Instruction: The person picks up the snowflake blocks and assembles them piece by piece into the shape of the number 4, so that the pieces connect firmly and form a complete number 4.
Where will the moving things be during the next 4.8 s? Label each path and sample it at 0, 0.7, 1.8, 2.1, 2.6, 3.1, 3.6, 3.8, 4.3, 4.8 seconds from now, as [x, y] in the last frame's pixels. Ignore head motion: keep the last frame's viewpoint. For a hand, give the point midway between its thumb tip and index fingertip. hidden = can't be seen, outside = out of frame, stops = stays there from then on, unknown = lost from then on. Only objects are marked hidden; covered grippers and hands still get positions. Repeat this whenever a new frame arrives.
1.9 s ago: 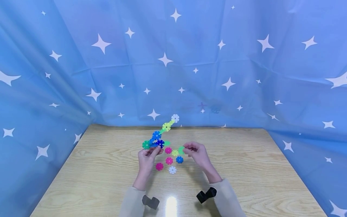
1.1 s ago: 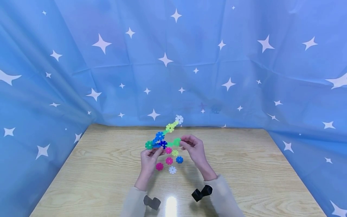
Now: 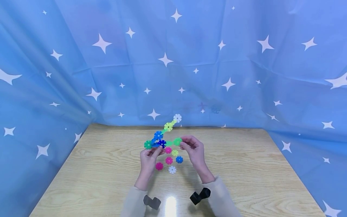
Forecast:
multicolored snowflake block assembly: [163, 144] [163, 144] [161, 142] [157, 143] [153, 144] [147, 143] stops
light green snowflake block: [178, 141] [175, 142] [174, 141] [171, 141] [167, 142] [161, 141] stops
blue snowflake block: [179, 159] [179, 159] [179, 159] [179, 159] [179, 159] [179, 159] [179, 159] [178, 159] [179, 160] [177, 150]
right hand: [184, 141] [182, 143] [181, 142] [178, 142] [175, 142] [179, 147] [182, 159] [183, 160] [183, 158] [182, 147]

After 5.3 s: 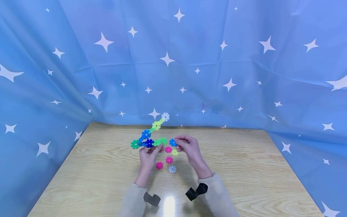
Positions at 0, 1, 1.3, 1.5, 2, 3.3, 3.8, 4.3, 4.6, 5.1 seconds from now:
blue snowflake block: [173, 142] [171, 140] [170, 139] [169, 141] [168, 141] [165, 137] stops
white snowflake block: [172, 169] [172, 169] [172, 169] [172, 169] [172, 169] [172, 169] [173, 169] [174, 170] [175, 159] [176, 144]
right hand: [179, 140] [176, 139] [175, 139] [173, 140] [172, 141] [176, 161] [176, 170] [179, 169] [180, 160] [182, 144]

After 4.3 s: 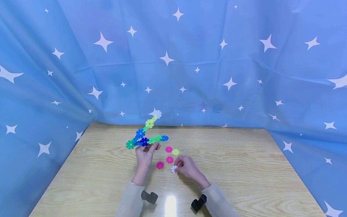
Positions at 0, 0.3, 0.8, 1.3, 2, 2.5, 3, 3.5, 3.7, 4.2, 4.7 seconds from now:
multicolored snowflake block assembly: [144, 142] [145, 142] [146, 142] [147, 143] [147, 144] [148, 144] [148, 144] [152, 146] [152, 146] [150, 146] [149, 145]
light green snowflake block: [158, 139] [159, 139] [159, 139] [161, 140] [161, 141] [162, 141] [161, 141] [165, 142] [165, 143] [163, 142] [162, 142]
blue snowflake block: [165, 138] [165, 139] [166, 139] [167, 140] [167, 141] [168, 141] [168, 141] [172, 141] [172, 141] [170, 140] [168, 140]
white snowflake block: [174, 169] [175, 159] [176, 144] [175, 138] [174, 141] [174, 140] [175, 139] [178, 139] [178, 139] [175, 138] [173, 137]
right hand: [179, 169] [181, 160] [182, 144] [182, 138] [180, 140] [180, 140] [181, 140] [183, 139] [183, 139] [184, 136] [180, 148]

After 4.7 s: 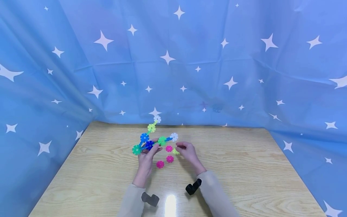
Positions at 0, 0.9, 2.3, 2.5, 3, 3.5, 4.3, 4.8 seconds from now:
yellow snowflake block: [176, 151] [176, 152] [167, 145] stops
right hand: [180, 147] [181, 154] [173, 150] stops

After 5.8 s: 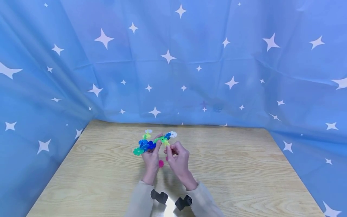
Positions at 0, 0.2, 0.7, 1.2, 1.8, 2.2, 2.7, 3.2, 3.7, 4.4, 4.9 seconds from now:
multicolored snowflake block assembly: [151, 145] [151, 146] [150, 145] [150, 145] [148, 143] [148, 142] [150, 143] [150, 143] [150, 143] [142, 142] [141, 142]
light green snowflake block: [164, 139] [163, 140] [162, 141] [162, 141] [160, 138] [160, 138] [162, 139] [162, 138] [161, 134] [153, 134] [152, 134]
blue snowflake block: [168, 136] [168, 137] [166, 136] [165, 137] [165, 135] [166, 135] [167, 136] [167, 136] [166, 131] [159, 131] [158, 131]
white snowflake block: [173, 134] [172, 135] [171, 135] [171, 136] [170, 134] [171, 134] [172, 135] [171, 135] [171, 128] [163, 129] [162, 129]
yellow snowflake block: [166, 143] [166, 143] [165, 143] [164, 143] [163, 143] [163, 142] [165, 143] [164, 142] [165, 139] [157, 139] [156, 139]
left hand: [164, 138] [164, 138] [162, 139] [160, 139] [162, 136] [162, 136] [163, 136] [164, 136] [164, 132] [155, 132] [154, 133]
right hand: [172, 148] [171, 149] [170, 148] [170, 147] [169, 148] [169, 148] [170, 147] [169, 147] [170, 143] [167, 151] [172, 160]

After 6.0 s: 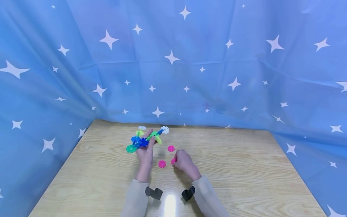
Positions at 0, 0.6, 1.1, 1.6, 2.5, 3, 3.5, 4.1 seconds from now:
pink snowflake block: [173, 161] [174, 161] [173, 159] [167, 149] [165, 148] stops
right hand: [179, 164] [179, 163] [178, 157] [172, 150] [169, 150] stops

